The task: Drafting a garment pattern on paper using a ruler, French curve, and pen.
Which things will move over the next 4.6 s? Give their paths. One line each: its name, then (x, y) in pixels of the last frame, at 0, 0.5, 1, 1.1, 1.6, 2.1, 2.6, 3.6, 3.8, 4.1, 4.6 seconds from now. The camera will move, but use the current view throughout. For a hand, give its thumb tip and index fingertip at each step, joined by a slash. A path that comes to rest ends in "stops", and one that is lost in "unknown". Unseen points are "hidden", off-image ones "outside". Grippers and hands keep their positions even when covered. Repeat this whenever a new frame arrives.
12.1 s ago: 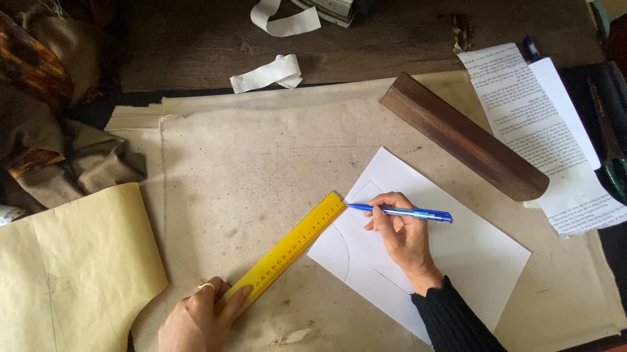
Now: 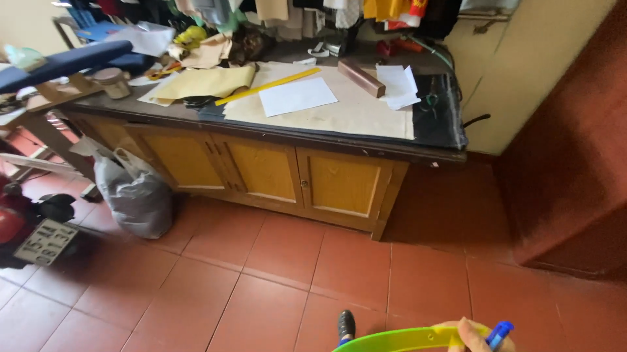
blue ballpoint pen: hidden (379, 143) (378, 94) (368, 89) (331, 77) (326, 83) stops
neon green French curve: hidden (315, 156) (271, 122) (273, 104) (294, 86) stops

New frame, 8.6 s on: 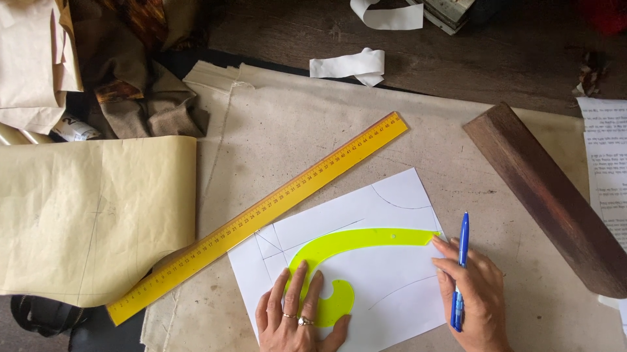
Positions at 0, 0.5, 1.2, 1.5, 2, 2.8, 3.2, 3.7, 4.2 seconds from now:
blue ballpoint pen: (461, 272) (461, 270) (461, 270) (464, 272) (371, 211) (436, 204) (484, 217) (583, 313) (541, 349)
neon green French curve: (325, 246) (324, 245) (331, 243) (332, 243) (322, 243) (328, 243) (328, 241) (328, 243) (321, 267)
left hand: (346, 311)/(319, 274) (347, 312)/(317, 271) (371, 297)/(334, 245) (391, 319)/(380, 237) (400, 323)/(382, 241) (403, 324)/(387, 237) (399, 322)/(384, 236) (329, 267)/(302, 234) (283, 288)/(279, 279)
right hand: (437, 271)/(435, 259) (436, 270)/(435, 257) (437, 269)/(435, 259) (438, 270)/(437, 260) (354, 216)/(345, 221) (416, 212)/(408, 219) (463, 220)/(451, 224) (558, 303)/(535, 283) (526, 344)/(511, 324)

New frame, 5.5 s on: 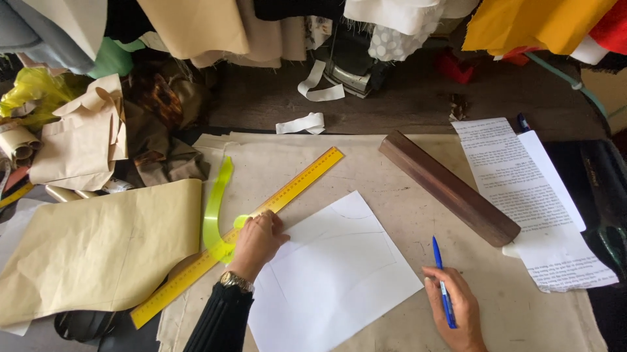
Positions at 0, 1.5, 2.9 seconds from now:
blue ballpoint pen: (443, 282) (387, 279) (383, 270)
white pattern drafting sheet: (328, 273) (367, 260) (368, 259)
left hand: (289, 238)/(281, 229) (321, 280)/(320, 294) (320, 278)/(321, 291)
right hand: (429, 283)/(424, 273) (377, 281)/(364, 270) (375, 274)/(364, 263)

